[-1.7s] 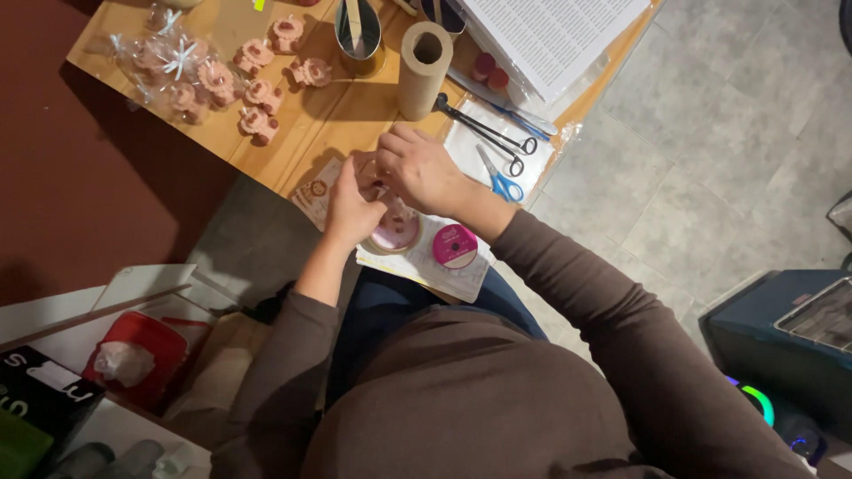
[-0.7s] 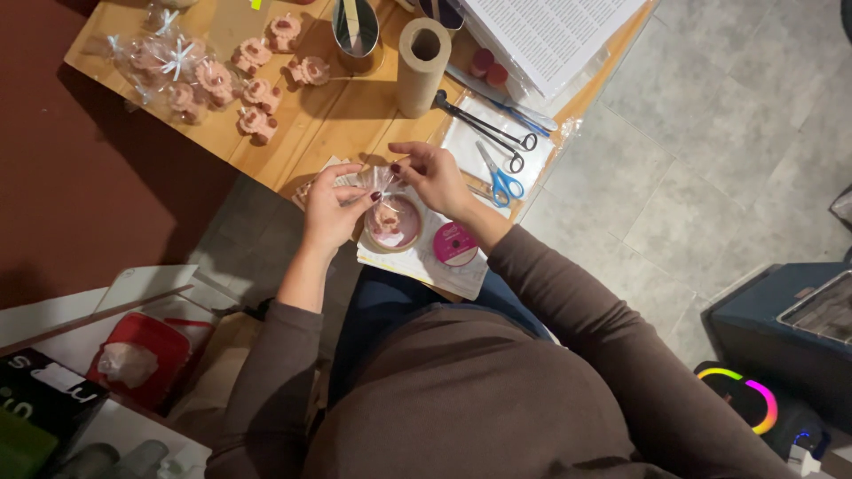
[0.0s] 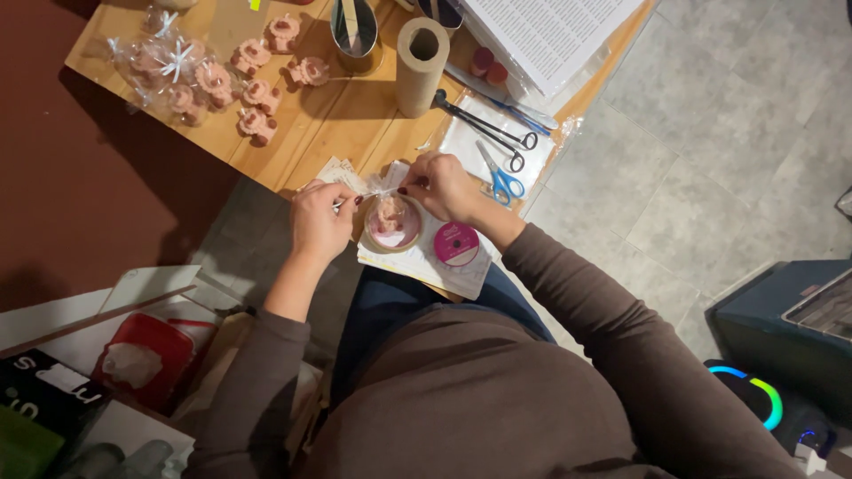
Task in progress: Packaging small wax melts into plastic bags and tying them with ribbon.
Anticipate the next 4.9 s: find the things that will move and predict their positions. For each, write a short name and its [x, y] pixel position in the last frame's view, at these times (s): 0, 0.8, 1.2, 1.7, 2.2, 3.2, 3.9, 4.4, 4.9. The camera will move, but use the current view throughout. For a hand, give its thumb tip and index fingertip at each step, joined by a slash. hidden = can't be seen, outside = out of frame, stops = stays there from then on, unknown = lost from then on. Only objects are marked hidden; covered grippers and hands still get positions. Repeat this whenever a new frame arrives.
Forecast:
white ribbon piece: [381, 193] [394, 192] [387, 178] [380, 182] [361, 182] [387, 186] stops
left hand: [354, 200]/[351, 205] [384, 196]/[382, 188] [381, 184]/[378, 177] [366, 188]/[366, 182] [369, 182]/[357, 175] [390, 203]/[385, 194] [382, 197]/[383, 194] [379, 192]/[361, 190] [381, 193]/[359, 190]
right hand: [408, 189]/[409, 185] [412, 193]/[400, 188] [403, 182]/[395, 175] [393, 185]/[388, 181] [394, 190]/[381, 182] [398, 189]/[394, 188] stops

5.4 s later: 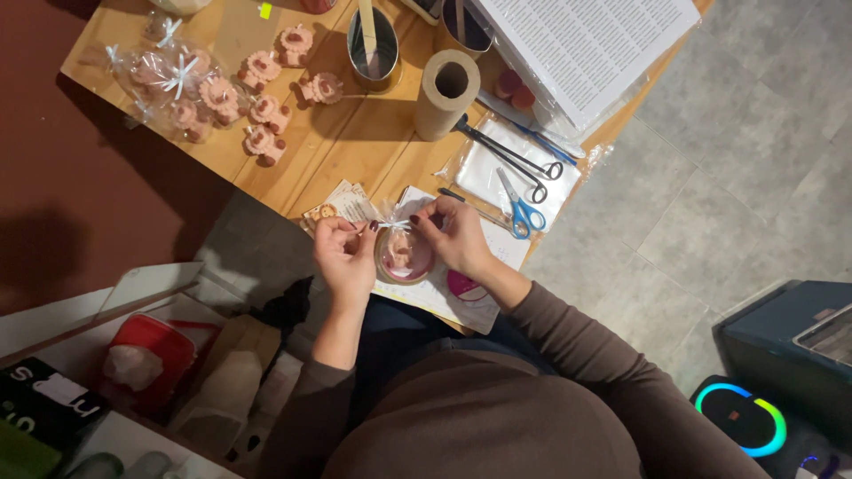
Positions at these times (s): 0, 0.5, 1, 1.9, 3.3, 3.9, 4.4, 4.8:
left hand: [373, 226]/[352, 228] [390, 236]/[387, 227] [394, 233]/[390, 228] [401, 235]/[378, 197] [387, 231]/[368, 205] [348, 220]/[348, 206] [396, 233]/[383, 201] [399, 233]/[382, 203]
right hand: [418, 219]/[421, 221] [419, 231]/[412, 215] [413, 231]/[409, 218] [426, 237]/[425, 228] [418, 227]/[417, 224] [452, 198]/[446, 197] [453, 244]/[447, 239] [421, 230]/[422, 229]

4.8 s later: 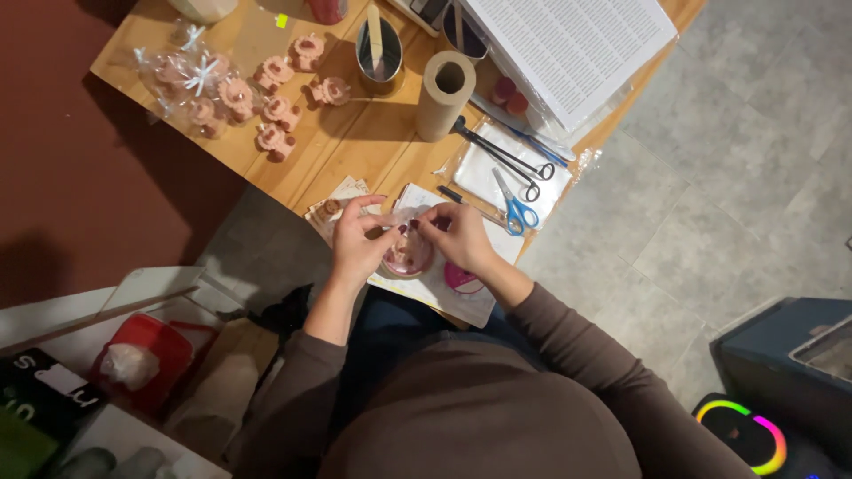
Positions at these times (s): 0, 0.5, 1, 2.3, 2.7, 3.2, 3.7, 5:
pink wax melt in clear bag: [405, 242] [399, 235] [233, 142] [213, 112] [175, 148] [175, 148] [203, 112] [238, 111]
white ribbon piece: [405, 222] [396, 219] [214, 121] [179, 81] [138, 125] [138, 125] [169, 86] [217, 89]
left hand: [399, 230]/[382, 200] [390, 224]/[372, 203] [227, 134]/[201, 119] [273, 152]/[235, 141] [270, 250]/[234, 241] [274, 185]/[227, 172] [272, 129]/[226, 117] [290, 208]/[300, 238]
right hand: [420, 225]/[421, 225] [426, 229]/[427, 227] [461, 234]/[456, 238] [456, 231]/[451, 232] [529, 210]/[523, 204] [513, 231]/[507, 226] [488, 227]/[482, 223] [615, 179]/[608, 188]

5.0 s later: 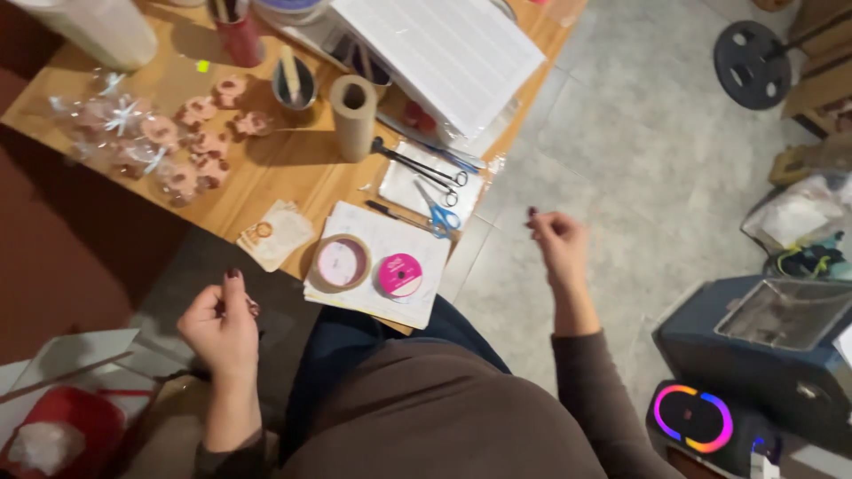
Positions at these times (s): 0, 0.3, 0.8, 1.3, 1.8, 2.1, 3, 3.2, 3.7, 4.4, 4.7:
blue-handled scissors: [438, 214] [438, 214] [438, 214] [430, 232] [426, 225] [423, 231] [426, 263] stops
empty clear plastic bag: hidden hidden hidden hidden hidden hidden hidden [424, 199] [434, 170] [426, 217] [401, 230]
left hand: [236, 274]/[247, 301] [260, 272]/[277, 304] [332, 282]/[329, 280] [332, 288]/[327, 288] [319, 299]/[315, 299] [317, 303]/[313, 303] [315, 307]/[310, 307] [318, 307]/[313, 308] [331, 293]/[322, 275] [384, 218]/[382, 204] [356, 219]/[351, 217]
right hand: [537, 219]/[533, 227] [499, 202]/[498, 215] [475, 228]/[478, 221] [445, 225]/[448, 197] [443, 212]/[439, 192] [432, 216]/[428, 199] [417, 205]/[417, 174] [411, 207]/[406, 189] [451, 179]/[453, 178] [434, 238]/[434, 208] [437, 216]/[427, 216]

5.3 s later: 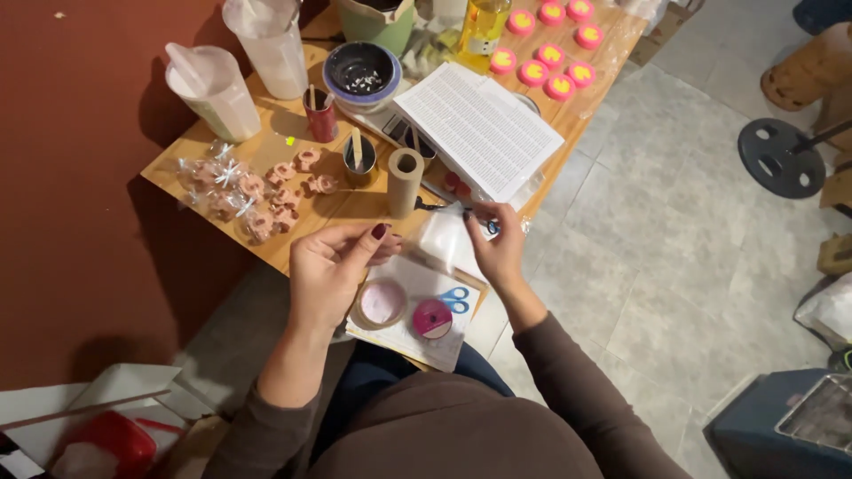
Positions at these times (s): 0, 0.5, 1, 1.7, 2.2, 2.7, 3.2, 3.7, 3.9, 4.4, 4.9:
empty clear plastic bag: [437, 236] [448, 243] [443, 232] [421, 272] [441, 275] [424, 301] [425, 310] [421, 293] [419, 296] [416, 322] [412, 319]
left hand: [378, 232]/[386, 227] [419, 272]/[420, 255] [369, 254]/[376, 245] [397, 282]/[401, 259] [410, 287]/[402, 280] [415, 301]/[418, 274] [405, 326]/[404, 318] [365, 286]/[380, 280] [370, 286]/[385, 275] [383, 304]/[416, 295] [377, 306]/[415, 294]
right hand: [466, 221]/[481, 201] [477, 219]/[473, 217] [507, 224]/[503, 215] [444, 278]/[443, 269] [446, 291]/[450, 269] [436, 311]/[447, 299] [451, 303]/[459, 296] [459, 297]/[456, 291] [464, 296]/[456, 285] [462, 324]/[447, 318] [473, 320]/[435, 305]

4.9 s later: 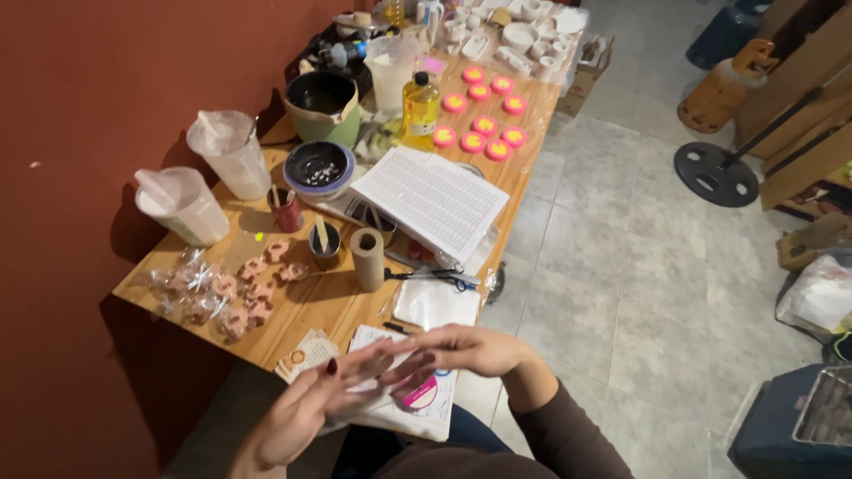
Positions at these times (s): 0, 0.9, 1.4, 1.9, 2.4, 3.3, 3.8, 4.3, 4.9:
empty clear plastic bag: [373, 379] [412, 432] [396, 344] [368, 266] [367, 261] [362, 251] [360, 253] [361, 260] [336, 278]
cardboard tube: [367, 258] [367, 258] [367, 258] [367, 258] [367, 258] [367, 258] [367, 258] [357, 260] [330, 277]
left hand: [337, 374]/[376, 355] [379, 363]/[395, 357] [373, 336]/[379, 330] [352, 257]/[353, 253] [349, 252]/[345, 243] [361, 264]/[347, 238] [359, 278]/[342, 255] [360, 286]/[344, 264] [330, 308]/[309, 276]
right hand: [427, 368]/[393, 362] [419, 361]/[415, 374] [408, 304]/[404, 313] [385, 250]/[381, 247] [381, 242]/[379, 232] [381, 255]/[373, 239] [373, 267]/[375, 240] [371, 275]/[372, 252] [347, 296]/[351, 271]

